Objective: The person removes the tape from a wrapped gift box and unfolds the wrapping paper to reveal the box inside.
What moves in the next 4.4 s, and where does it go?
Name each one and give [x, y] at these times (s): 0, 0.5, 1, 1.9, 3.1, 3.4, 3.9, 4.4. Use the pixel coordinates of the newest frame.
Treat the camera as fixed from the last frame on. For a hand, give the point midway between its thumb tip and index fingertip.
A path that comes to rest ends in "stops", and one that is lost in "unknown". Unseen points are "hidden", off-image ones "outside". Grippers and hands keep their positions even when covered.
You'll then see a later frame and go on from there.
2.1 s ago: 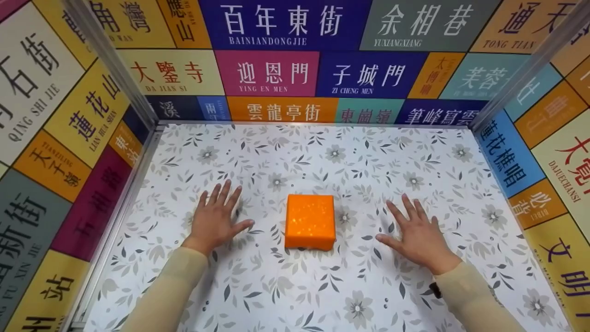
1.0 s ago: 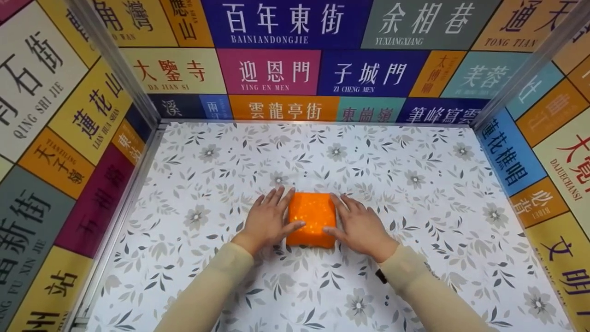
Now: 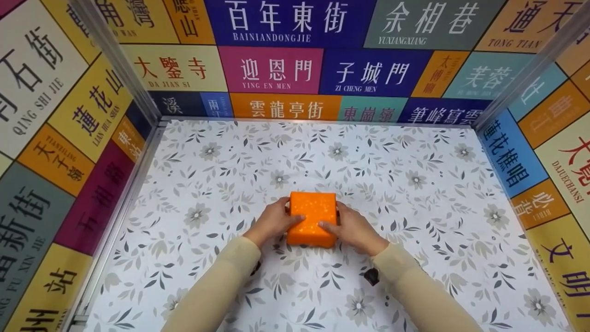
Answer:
left hand: [303, 203] [304, 203] [301, 195] [298, 188] [300, 211] stops
right hand: [331, 208] [331, 208] [335, 198] [340, 188] [335, 218] [338, 216] [340, 209] [326, 213]

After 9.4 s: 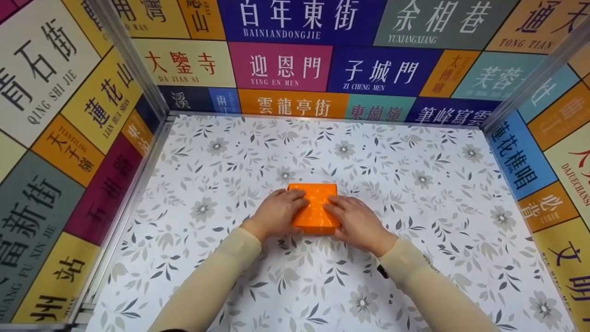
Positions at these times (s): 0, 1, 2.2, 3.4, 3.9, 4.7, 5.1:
right hand: [334, 213] [331, 210] [328, 211] [332, 227] [338, 212] [339, 210] [341, 209]

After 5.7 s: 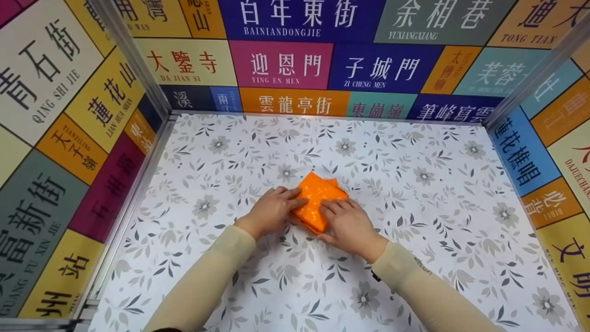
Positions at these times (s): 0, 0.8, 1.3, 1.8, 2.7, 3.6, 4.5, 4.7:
left hand: [305, 204] [317, 211] [318, 210] [317, 210] [323, 209] [315, 200] [297, 198] [289, 195]
right hand: [324, 217] [334, 210] [331, 212] [335, 217] [352, 201] [343, 203] [334, 205] [334, 205]

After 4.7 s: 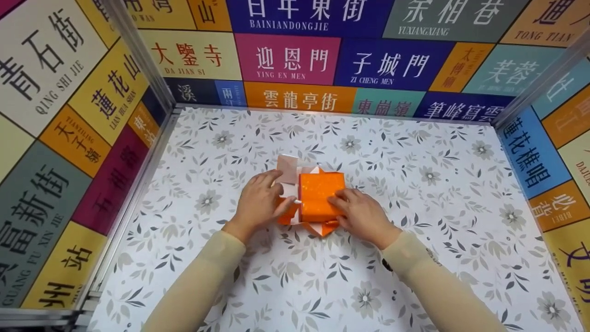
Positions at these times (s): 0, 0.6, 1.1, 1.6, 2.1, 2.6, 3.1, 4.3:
orange wrapping paper: [311, 199] [303, 200] [297, 201] [292, 204] [291, 204] [290, 205] [291, 205] [317, 218]
left hand: [292, 192] [267, 197] [259, 204] [259, 216] [259, 217] [261, 211] stops
right hand: [338, 203] [338, 203] [337, 203] [336, 204] [336, 202] [316, 203] [320, 203] [397, 210]

